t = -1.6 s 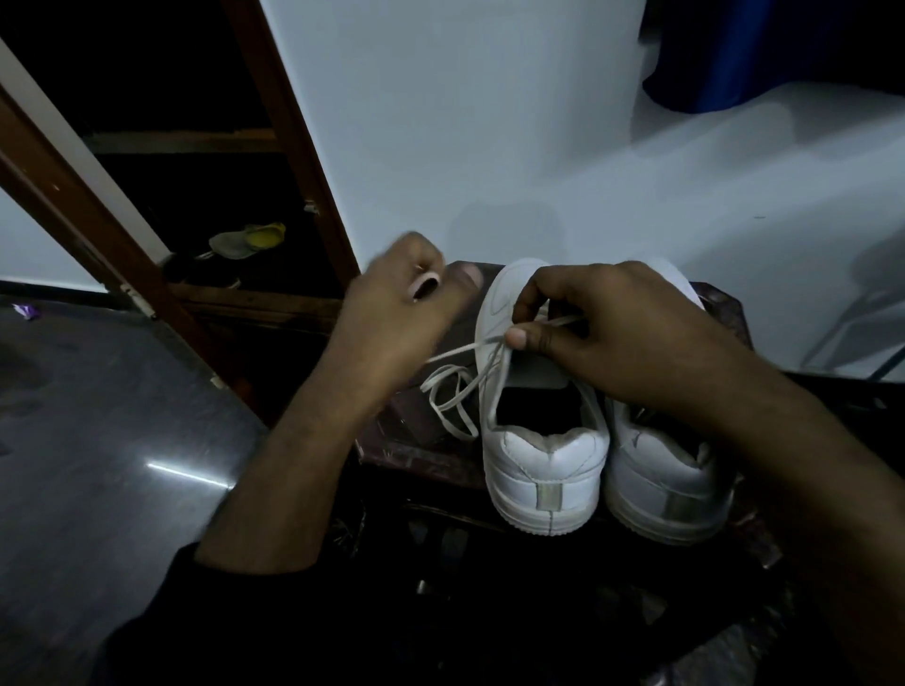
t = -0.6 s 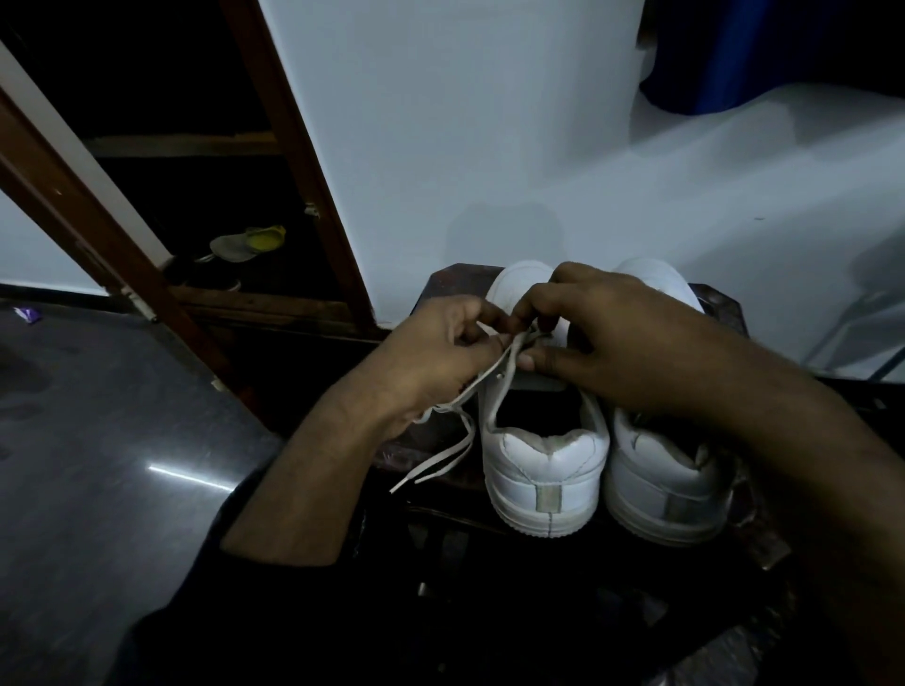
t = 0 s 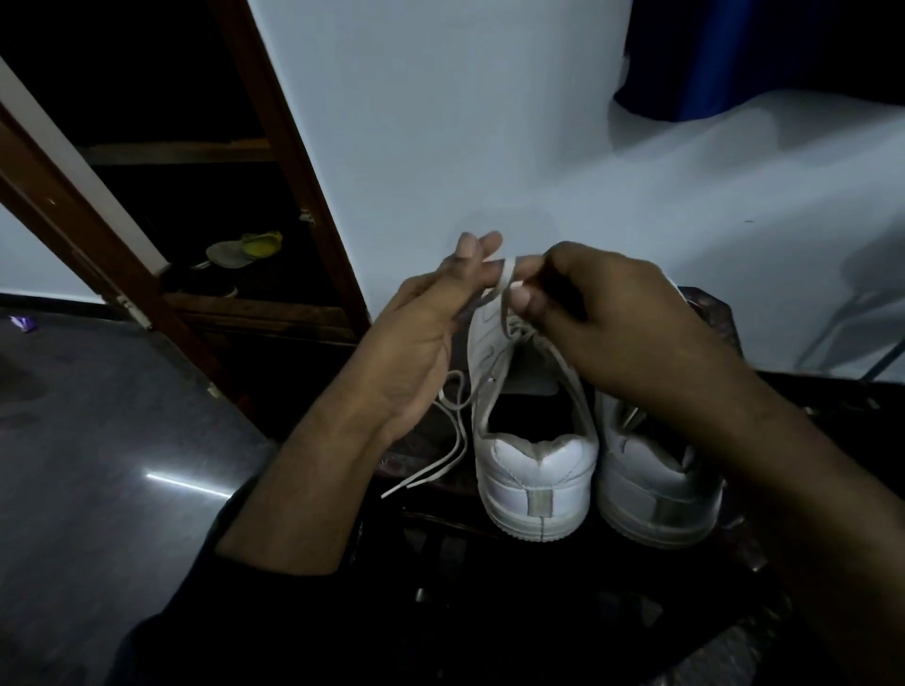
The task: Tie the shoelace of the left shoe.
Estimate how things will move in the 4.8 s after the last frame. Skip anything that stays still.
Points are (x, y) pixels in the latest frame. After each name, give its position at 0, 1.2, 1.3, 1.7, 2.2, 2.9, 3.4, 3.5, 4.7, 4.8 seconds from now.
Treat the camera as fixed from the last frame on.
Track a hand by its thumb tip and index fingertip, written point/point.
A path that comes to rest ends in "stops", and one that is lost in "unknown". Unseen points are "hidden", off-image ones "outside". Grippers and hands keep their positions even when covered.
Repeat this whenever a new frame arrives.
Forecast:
white shoelace: (506, 318) (486, 327) (487, 313) (508, 322) (512, 320) (517, 326) (511, 324) (511, 324) (532, 330) (532, 332)
left hand: (487, 242)/(535, 257) (508, 267)/(493, 320) (463, 255)/(457, 293) (516, 285)/(510, 292) (514, 317)/(521, 318) (539, 347)/(534, 354) (542, 341)/(545, 343) (535, 336)/(537, 329) (486, 237)/(499, 240) (485, 241)/(510, 240)
right hand: (513, 287)/(535, 303) (536, 246)/(544, 301) (547, 259)/(551, 301) (549, 302)/(534, 299) (535, 338)/(544, 321) (574, 342)/(566, 356) (561, 336)/(558, 349) (562, 332)/(562, 351) (674, 145)/(654, 199) (576, 241)/(584, 267)

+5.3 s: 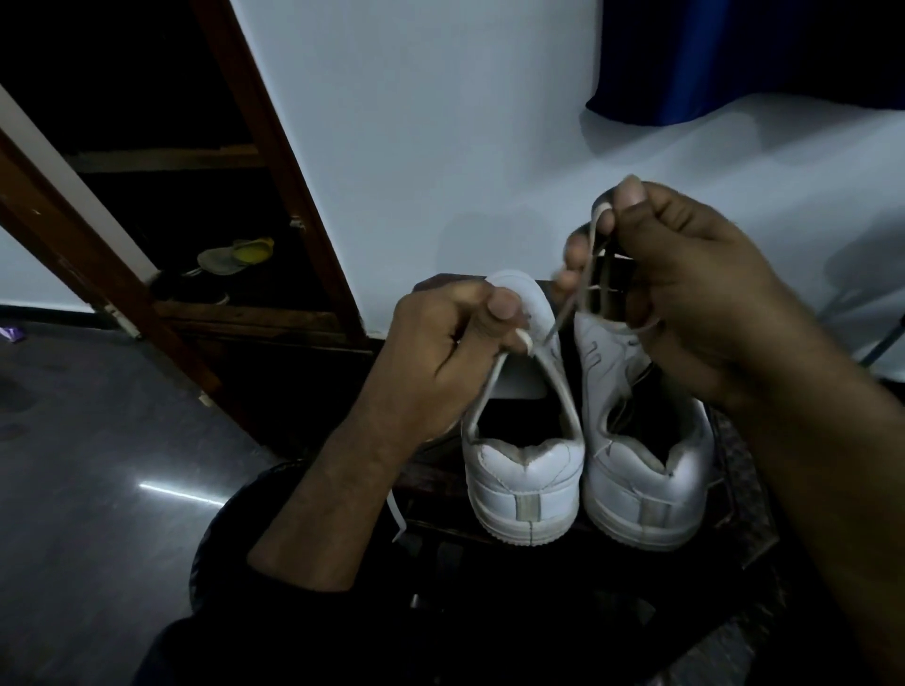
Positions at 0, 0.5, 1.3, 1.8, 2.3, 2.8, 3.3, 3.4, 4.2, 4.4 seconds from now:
white shoelace: (530, 339) (507, 349) (512, 340) (514, 341) (518, 344) (514, 339) (520, 346) (520, 345) stops
left hand: (506, 271)/(520, 332) (516, 369)/(483, 386) (488, 330)/(505, 321) (491, 324)/(492, 321) (498, 332)/(510, 329) (499, 325)/(495, 323) (496, 336)/(508, 338) (499, 339)/(512, 337) (503, 335)/(494, 346) (514, 359)/(482, 377)
right hand: (615, 182)/(596, 230) (527, 325)/(567, 350) (534, 314)/(523, 314) (545, 328)/(538, 312) (544, 324)/(522, 324) (529, 330)/(520, 316) (539, 343)/(525, 340) (539, 341)/(523, 338) (529, 333)/(543, 332) (538, 355)/(548, 354)

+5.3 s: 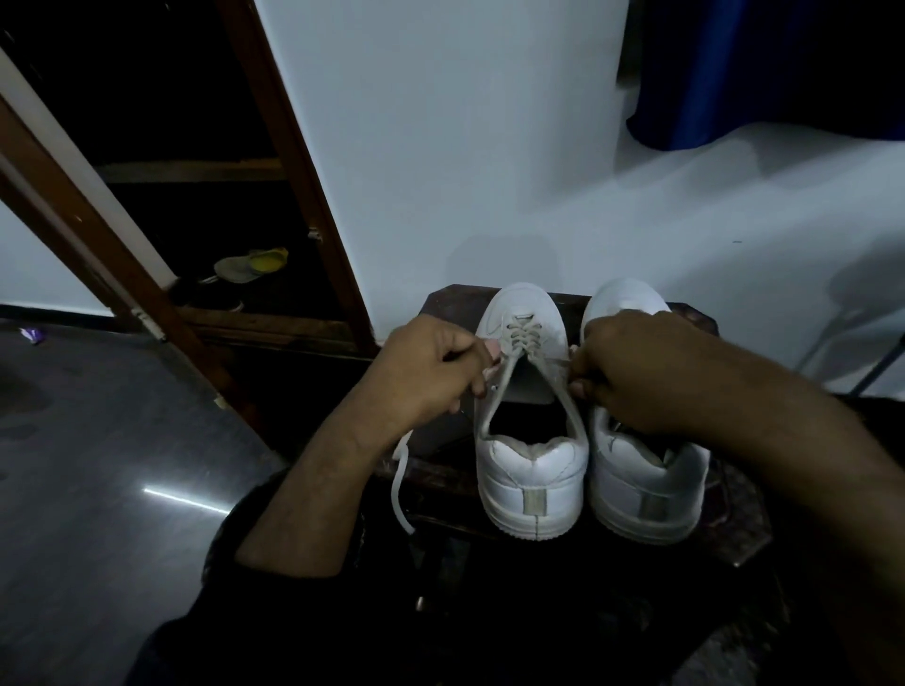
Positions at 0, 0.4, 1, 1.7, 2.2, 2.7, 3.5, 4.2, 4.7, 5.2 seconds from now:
white shoelace: (525, 344) (522, 333) (520, 311) (529, 334) (510, 298) (487, 277) (490, 299) (540, 309) (540, 296) (531, 292)
left hand: (499, 343)/(486, 388) (511, 292)/(524, 300) (486, 271)/(496, 272) (496, 264)/(513, 267) (494, 246)/(540, 268) (457, 236)/(499, 238) (432, 242)/(464, 242) (506, 279)/(525, 303) (467, 236)/(486, 258) (468, 236)/(489, 256)
right hand: (571, 377)/(570, 387) (527, 298)/(507, 310) (568, 265)/(561, 249) (558, 258)/(532, 250) (580, 208)/(508, 226) (501, 290)/(500, 337) (506, 288)/(505, 319) (562, 255)/(555, 278) (574, 236)/(559, 253) (559, 234)/(545, 267)

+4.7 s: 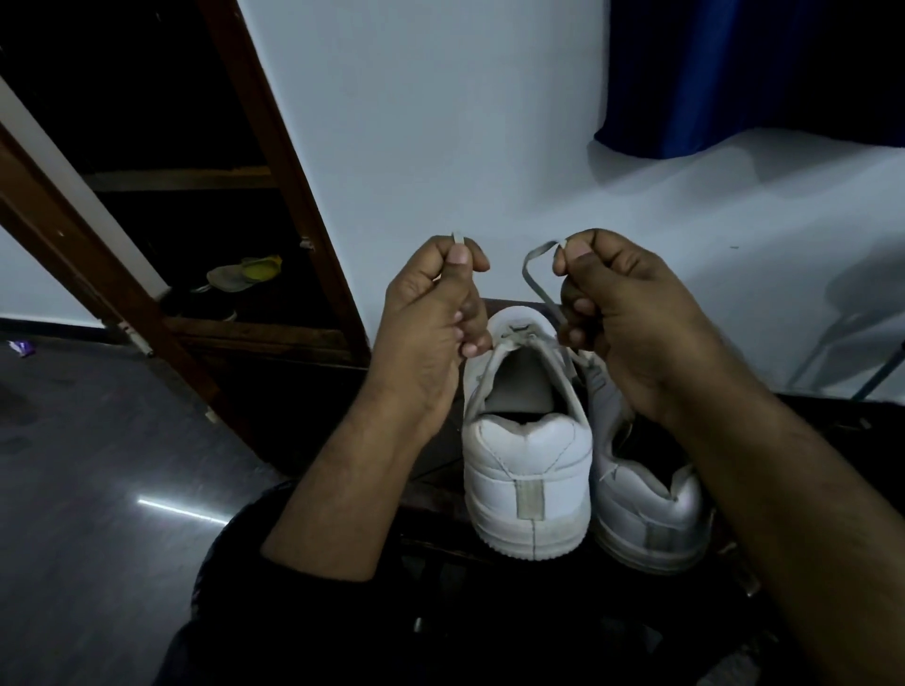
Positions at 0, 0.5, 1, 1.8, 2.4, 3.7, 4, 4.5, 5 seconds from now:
white sneaker: (526, 426) (521, 425) (501, 441) stops
white shoelace: (537, 314) (528, 310) (539, 341) (540, 310) (571, 355) (511, 367) (551, 415) (545, 403) (542, 402)
left hand: (460, 252)/(479, 275) (461, 251)/(483, 273) (511, 281)/(538, 299) (540, 270)/(549, 273) (565, 295)/(570, 316) (462, 266)/(493, 259) (554, 300)/(589, 327) (499, 270)/(536, 304) (532, 286)/(564, 308)
right hand: (571, 250)/(557, 269) (556, 249)/(542, 284) (537, 264)/(522, 282) (584, 213)/(510, 259) (583, 227)/(556, 260) (497, 364)/(540, 420) (586, 234)/(531, 269) (608, 220)/(548, 258) (539, 252)/(510, 264)

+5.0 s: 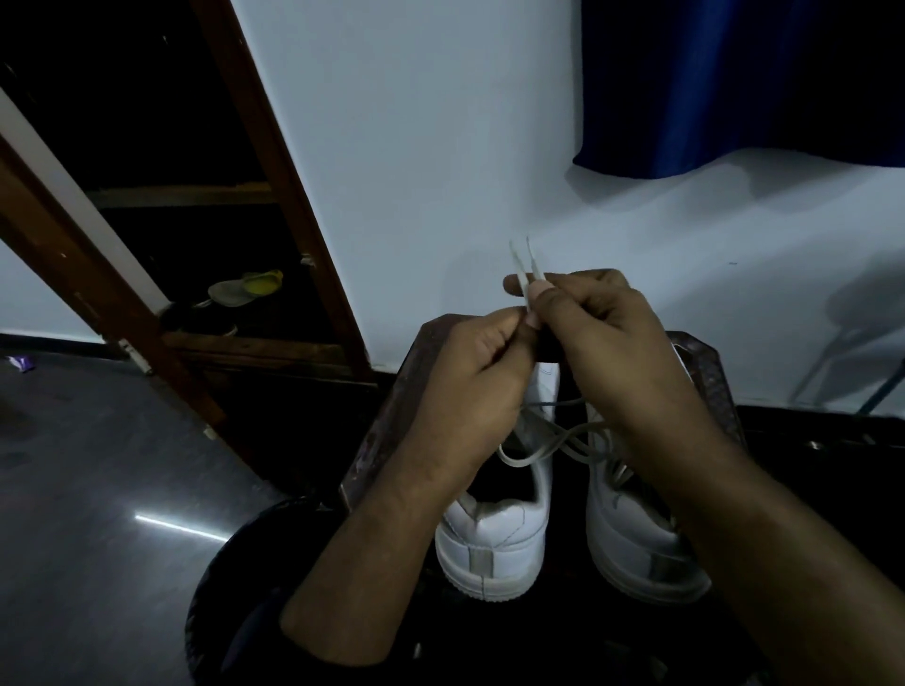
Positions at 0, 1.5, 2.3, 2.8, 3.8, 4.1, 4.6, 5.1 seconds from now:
white shoelace: (542, 429) (539, 434) (527, 365) (524, 350) (517, 375) (514, 375) (526, 375) (530, 377)
left hand: (530, 311)/(563, 332) (488, 283)/(528, 291) (354, 263)/(390, 280) (431, 271)/(470, 285) (490, 277)/(523, 256) (481, 277)/(530, 274) (495, 279)/(540, 290) (506, 291)/(533, 346)
right hand: (536, 279)/(508, 290) (490, 315)/(469, 350) (616, 187)/(598, 252) (599, 184)/(562, 243) (502, 294)/(502, 322) (494, 300)/(495, 332) (528, 274)/(507, 237) (527, 289)/(497, 284)

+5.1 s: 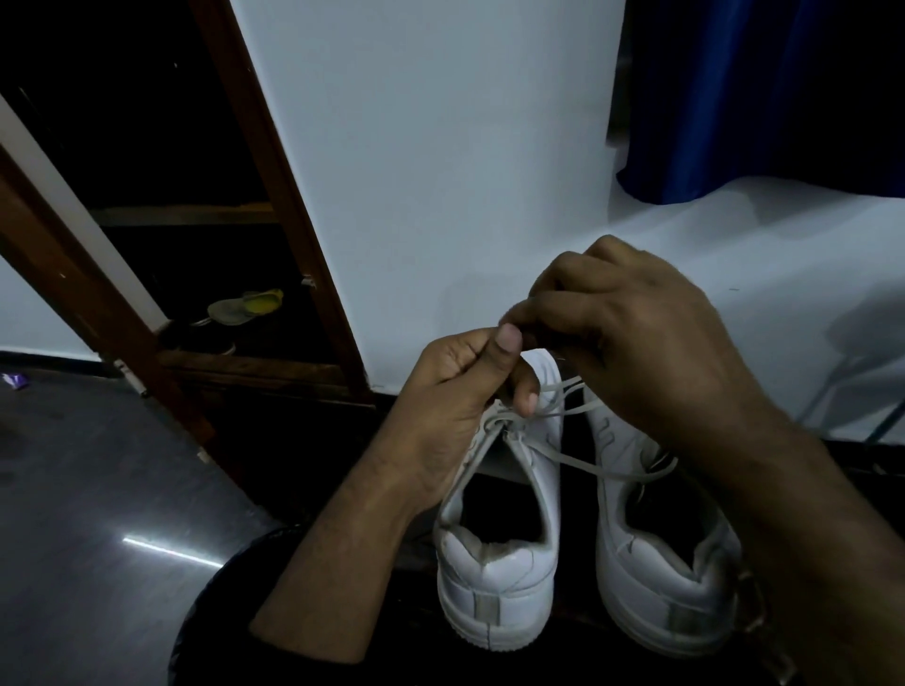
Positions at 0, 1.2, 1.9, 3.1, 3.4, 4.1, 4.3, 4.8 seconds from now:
white sneaker: (503, 502) (503, 502) (503, 502) (498, 513) (501, 512) (503, 531) (502, 540) (515, 510)
white shoelace: (539, 410) (541, 351) (506, 363) (499, 436) (514, 473) (516, 434) stops
left hand: (514, 321)/(542, 379) (576, 371)/(586, 342) (505, 345)/(501, 341) (518, 472)/(501, 480) (515, 504)/(511, 503) (503, 531)/(529, 479) (544, 620)/(509, 559) (538, 629)/(520, 533)
right hand: (536, 320)/(504, 313) (546, 267)/(530, 280) (522, 341)/(525, 361) (494, 496)/(504, 491) (523, 493)/(523, 443) (554, 544)/(517, 538) (536, 536)/(503, 509) (621, 568)/(640, 490)

